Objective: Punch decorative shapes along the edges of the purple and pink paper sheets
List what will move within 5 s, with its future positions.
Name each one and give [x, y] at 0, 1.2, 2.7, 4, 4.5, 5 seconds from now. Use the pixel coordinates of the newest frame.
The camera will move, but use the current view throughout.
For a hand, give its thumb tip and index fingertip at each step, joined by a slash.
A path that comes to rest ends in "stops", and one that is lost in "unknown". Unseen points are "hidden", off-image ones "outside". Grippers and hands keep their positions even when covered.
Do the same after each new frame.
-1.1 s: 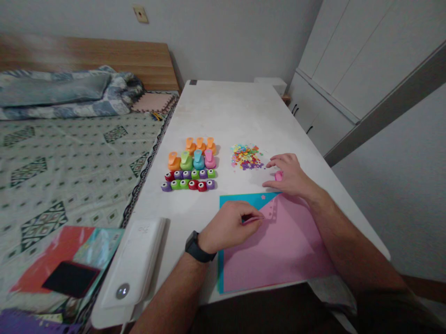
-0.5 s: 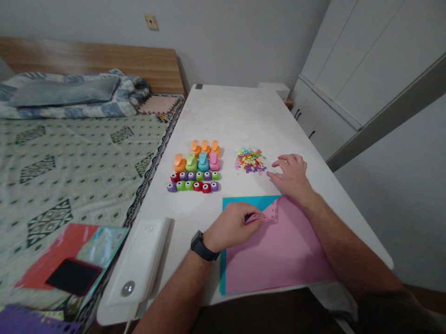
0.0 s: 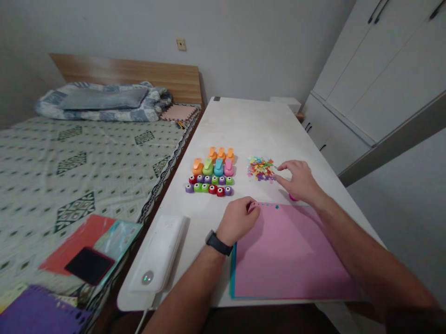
pink paper sheet: [289, 250] [275, 255] [290, 247] stops
orange craft punch: [213, 154] [212, 154] [292, 185] [288, 201] stops
right hand: [275, 176]/[278, 170] [207, 154]/[215, 150] [296, 184]/[299, 185] [291, 201]/[283, 192] stops

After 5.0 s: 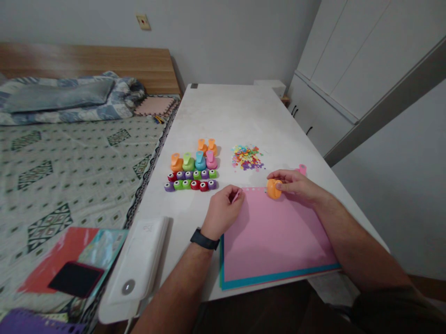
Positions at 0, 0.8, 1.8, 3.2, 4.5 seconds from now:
orange craft punch: [274, 188] [274, 189] [272, 190] [279, 170] [273, 174]
left hand: [244, 194]/[243, 198] [244, 193]/[243, 198] [244, 194]/[243, 198] [253, 201]/[252, 204] [252, 197]/[250, 201]
right hand: [275, 188]/[269, 179] [276, 187]/[269, 179] [272, 190]/[268, 181] [282, 168]/[282, 161] [276, 165]/[275, 164]

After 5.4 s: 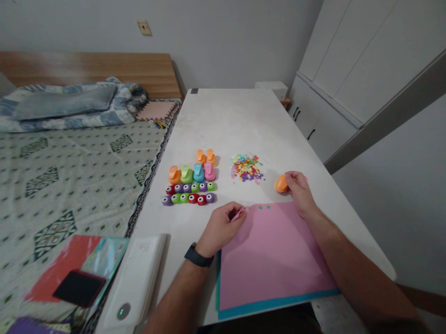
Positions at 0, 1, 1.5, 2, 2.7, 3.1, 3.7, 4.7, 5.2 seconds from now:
pink paper sheet: [276, 253] [269, 238] [273, 249] [278, 252] [278, 252] [279, 253] stops
orange craft punch: [282, 184] [280, 183] [281, 184] [284, 184] [289, 186] [295, 181] stops
right hand: [287, 175]/[287, 176] [286, 178]/[285, 176] [289, 178]/[287, 176] [291, 176]/[290, 175] [292, 175]/[291, 177] [285, 184]/[290, 177] [285, 183]/[284, 180] [288, 184]/[305, 169] [288, 184]/[302, 169]

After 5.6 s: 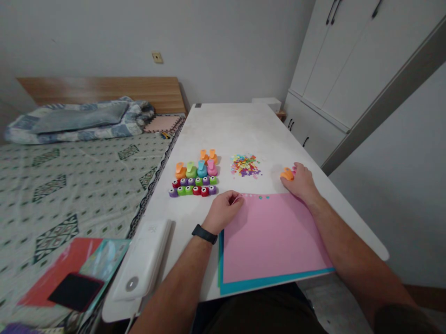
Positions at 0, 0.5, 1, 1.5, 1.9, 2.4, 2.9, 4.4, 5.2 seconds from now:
pink paper sheet: [275, 236] [276, 235] [270, 236] [265, 241] [270, 238] [274, 236] [273, 232] [270, 231] [270, 230]
orange craft punch: [204, 156] [204, 156] [204, 156] [199, 157] [202, 142] [265, 174] [273, 180] stops
right hand: [283, 177]/[294, 164] [281, 164]/[294, 150] [202, 151]/[213, 147] [195, 156]/[202, 155] [199, 139]/[207, 136] [269, 171]/[267, 165] [276, 179]/[271, 172] [276, 184]/[271, 174] [276, 183]/[271, 172]

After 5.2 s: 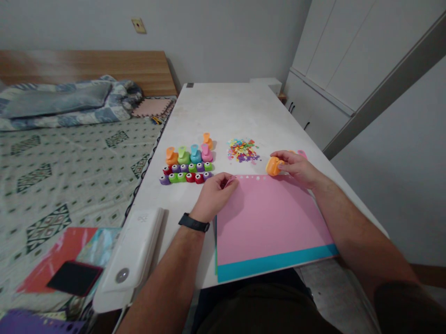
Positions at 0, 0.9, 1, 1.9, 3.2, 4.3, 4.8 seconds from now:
orange craft punch: [274, 166] [274, 175] [274, 176] [274, 178] [274, 179] stops
right hand: [277, 167]/[271, 156] [276, 174]/[269, 167] [276, 175]/[268, 168] [272, 171]/[267, 172] [270, 168]/[267, 175] stops

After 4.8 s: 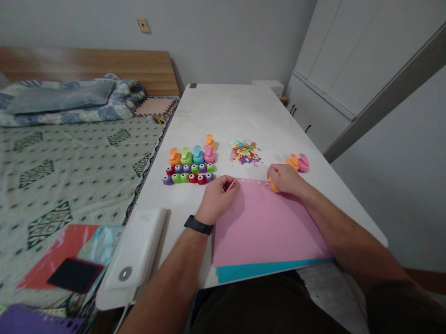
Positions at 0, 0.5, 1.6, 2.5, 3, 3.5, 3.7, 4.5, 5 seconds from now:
pink paper sheet: [268, 221] [268, 220] [270, 224] [273, 225] [272, 225] [271, 225] [271, 225] [272, 226] [273, 233]
orange craft punch: [274, 185] [272, 179] [285, 164] [285, 158] [285, 158] [289, 160] [295, 158] [299, 157] [289, 160]
left hand: [240, 184]/[238, 187] [238, 184]/[237, 187] [242, 188]/[238, 193] [242, 187]/[239, 191] [242, 186]/[239, 190] [243, 187]/[240, 191] [242, 187]/[240, 190] [244, 187]/[242, 191] [247, 192]/[245, 197]
right hand: [271, 172]/[269, 179] [272, 166]/[267, 173] [290, 152]/[286, 155] [279, 157]/[284, 150] [288, 150]/[288, 149] [303, 142]/[288, 155] [306, 141]/[291, 155] [307, 142]/[292, 154] [290, 148]/[290, 153]

